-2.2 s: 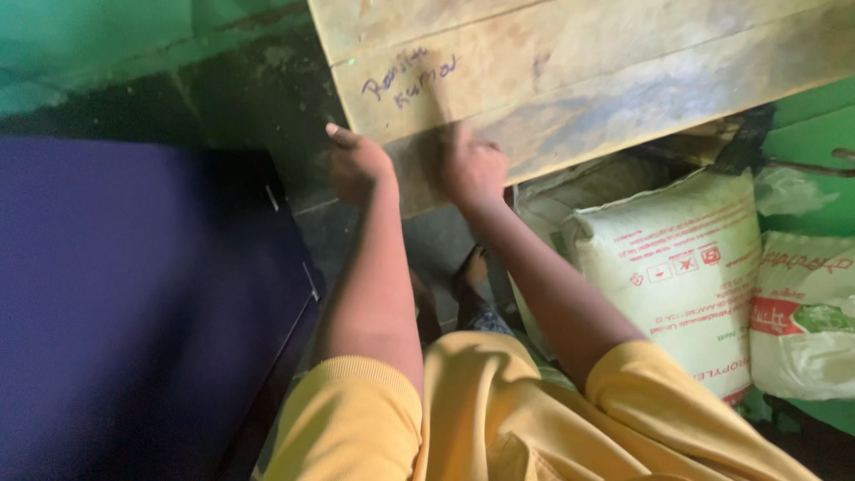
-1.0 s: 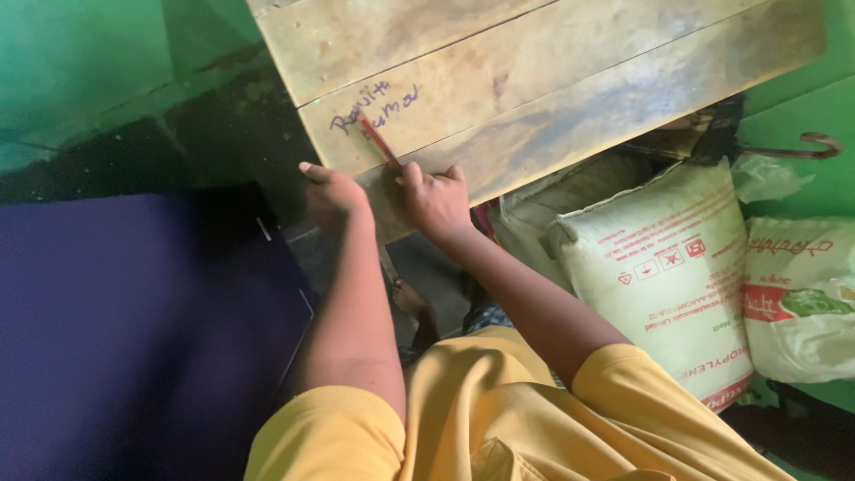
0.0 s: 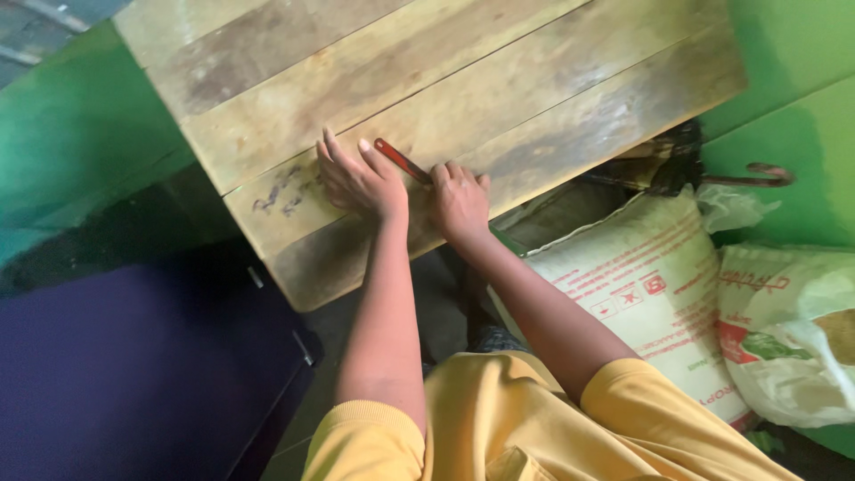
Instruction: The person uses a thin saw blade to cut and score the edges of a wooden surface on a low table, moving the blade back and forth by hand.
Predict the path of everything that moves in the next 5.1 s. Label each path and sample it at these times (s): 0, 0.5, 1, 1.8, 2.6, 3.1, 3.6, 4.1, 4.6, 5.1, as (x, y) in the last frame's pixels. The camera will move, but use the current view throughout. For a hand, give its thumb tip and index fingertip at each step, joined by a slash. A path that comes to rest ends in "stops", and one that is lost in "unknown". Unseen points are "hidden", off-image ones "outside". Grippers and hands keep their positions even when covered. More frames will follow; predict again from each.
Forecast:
orange and green hacksaw blade: (448, 195) (542, 140) (607, 135) (491, 163) (433, 150) (638, 66) (428, 111) (531, 28) (439, 66) (516, 37)
left hand: (361, 142)/(323, 129) (392, 144)/(350, 127) (391, 148)/(351, 132) (389, 150)/(356, 134) (377, 154)/(350, 132) (384, 155)/(351, 135) (387, 153)/(357, 133) (382, 150)/(347, 130) (382, 155)/(351, 134) (387, 159)/(355, 138)
right hand: (441, 187)/(442, 178) (538, 130)/(536, 113) (599, 107)/(612, 101) (498, 152)/(494, 140) (418, 135)/(421, 128) (629, 40)/(638, 31) (423, 102)/(421, 90) (531, 11)/(526, 9) (449, 44)/(451, 28) (509, 21)/(511, 16)

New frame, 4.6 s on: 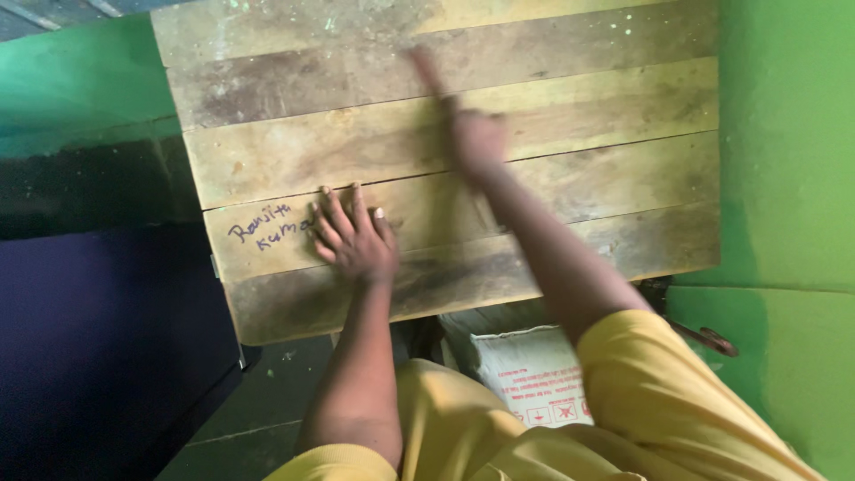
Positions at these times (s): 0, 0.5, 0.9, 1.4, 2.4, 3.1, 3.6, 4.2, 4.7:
orange and green hacksaw blade: (454, 134) (533, 127) (407, 167) (407, 167) (408, 163) (398, 176) (271, 198) (308, 187) (412, 176)
left hand: (376, 209)/(352, 182) (381, 215)/(356, 187) (382, 210)/(356, 184) (409, 180)/(372, 168) (411, 162)/(391, 143) (393, 144)/(388, 142) (253, 167)/(251, 174) (313, 152)/(321, 170) (402, 145)/(398, 130)
right hand: (469, 118)/(474, 102) (529, 111)/(533, 105) (481, 119)/(492, 110) (552, 121)/(584, 94) (519, 93)/(572, 87) (525, 106)/(567, 83) (510, 92)/(559, 90) (495, 93)/(547, 93) (488, 93)/(542, 91)

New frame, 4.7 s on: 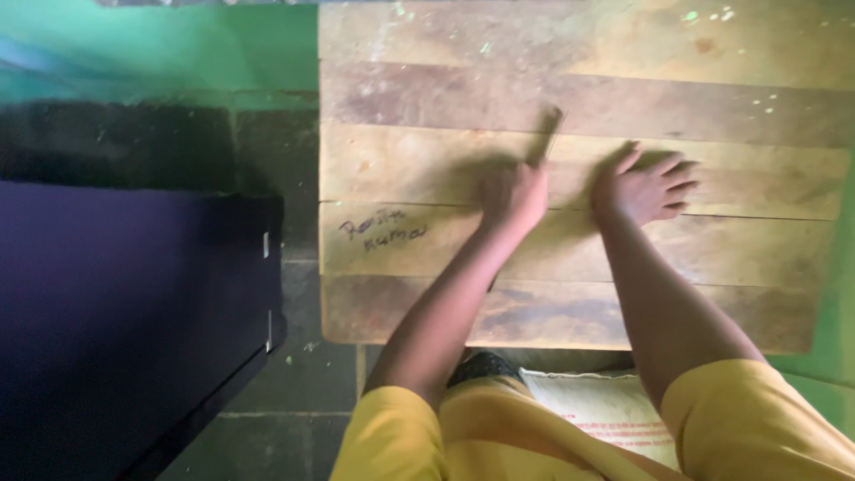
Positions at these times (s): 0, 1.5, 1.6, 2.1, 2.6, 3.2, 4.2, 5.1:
orange and green hacksaw blade: (522, 200) (309, 116) (301, 129) (583, 142) (456, 118) (397, 114) (518, 120) (483, 91)
left hand: (532, 171)/(530, 155) (312, 91)/(305, 86) (310, 99)/(303, 104) (604, 116)/(597, 117) (460, 82)/(453, 88) (410, 53)/(396, 53) (543, 59)/(530, 69) (509, 30)/(526, 56)

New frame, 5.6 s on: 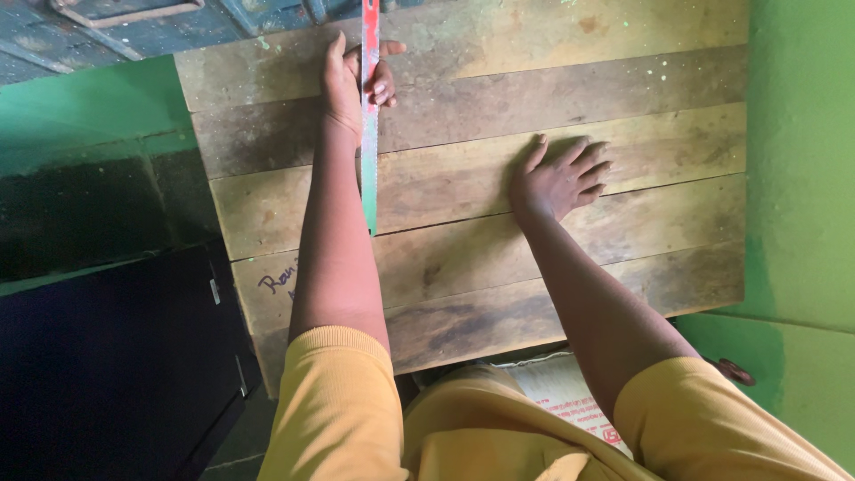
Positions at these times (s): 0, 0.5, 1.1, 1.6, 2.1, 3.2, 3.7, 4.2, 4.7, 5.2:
orange and green hacksaw blade: (370, 114) (375, 120) (405, 113) (417, 119) (415, 110) (407, 115) (409, 115) (417, 102) (429, 111) (436, 115)
left hand: (338, 33)/(400, 51) (376, 41)/(412, 43) (423, 57)/(428, 68) (441, 67)/(433, 72) (438, 59)/(433, 70) (432, 52)/(436, 74) (452, 57)/(444, 66) (455, 27)/(445, 71) (466, 48)/(451, 69) (468, 49)/(454, 71)
right hand: (542, 137)/(593, 137) (543, 136)/(594, 134) (541, 135)/(592, 134) (543, 135)/(594, 135) (543, 133)/(595, 133) (510, 105)/(559, 69) (503, 102)/(552, 66) (505, 99)/(554, 63) stops

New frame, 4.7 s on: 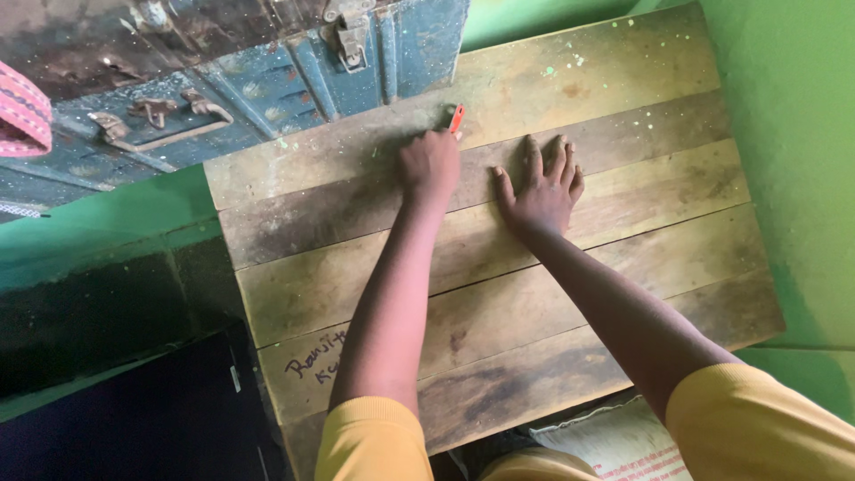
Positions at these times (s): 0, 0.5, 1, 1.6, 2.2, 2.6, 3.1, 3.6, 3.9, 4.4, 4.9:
orange and green hacksaw blade: (430, 191) (437, 193) (435, 203) (373, 232) (294, 272) (451, 202) (433, 207) (331, 236) (276, 257) (448, 273) (420, 257)
left hand: (456, 135)/(445, 153) (458, 136)/(448, 155) (439, 139)/(432, 153) (359, 165)/(356, 181) (270, 206)/(268, 222) (458, 137)/(450, 151) (411, 141)/(412, 149) (304, 183)/(302, 188) (242, 213)/(241, 219) (441, 191)/(448, 230) (398, 189)/(408, 218)

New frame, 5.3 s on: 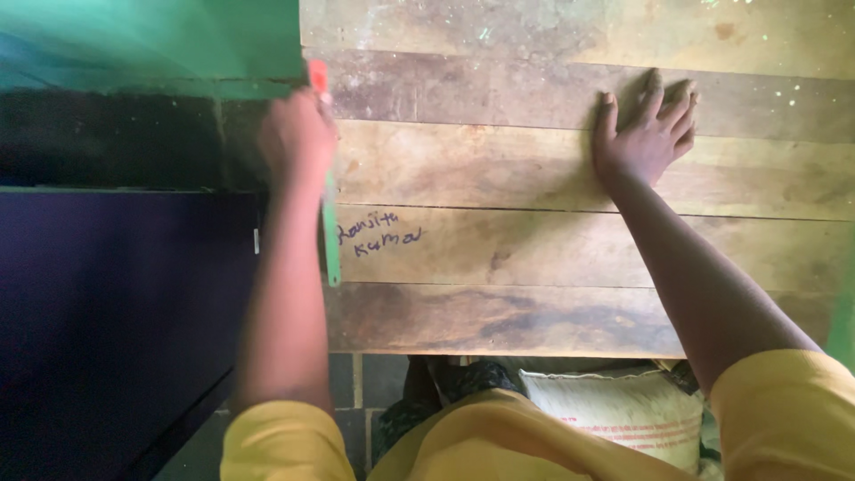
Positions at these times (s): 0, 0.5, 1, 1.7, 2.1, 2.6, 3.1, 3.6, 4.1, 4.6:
orange and green hacksaw blade: (325, 174) (482, 211) (488, 210) (465, 216) (466, 216) (437, 222) (388, 182) (394, 120) (402, 136) (396, 153)
left hand: (323, 104)/(323, 118) (488, 147)/(471, 145) (328, 211)/(305, 214) (323, 200)/(309, 212) (328, 200)/(313, 214) (329, 199)/(314, 210) (341, 197)/(318, 204) (333, 194)/(322, 207) stops
right hand: (608, 97)/(658, 71) (608, 100)/(660, 74) (613, 98)/(666, 73) (458, 221)/(458, 192) (437, 208)/(439, 194) (393, 201)/(396, 193) (328, 179)/(322, 169) (327, 131)/(327, 118) (339, 136)/(341, 124) (335, 148)/(335, 139)

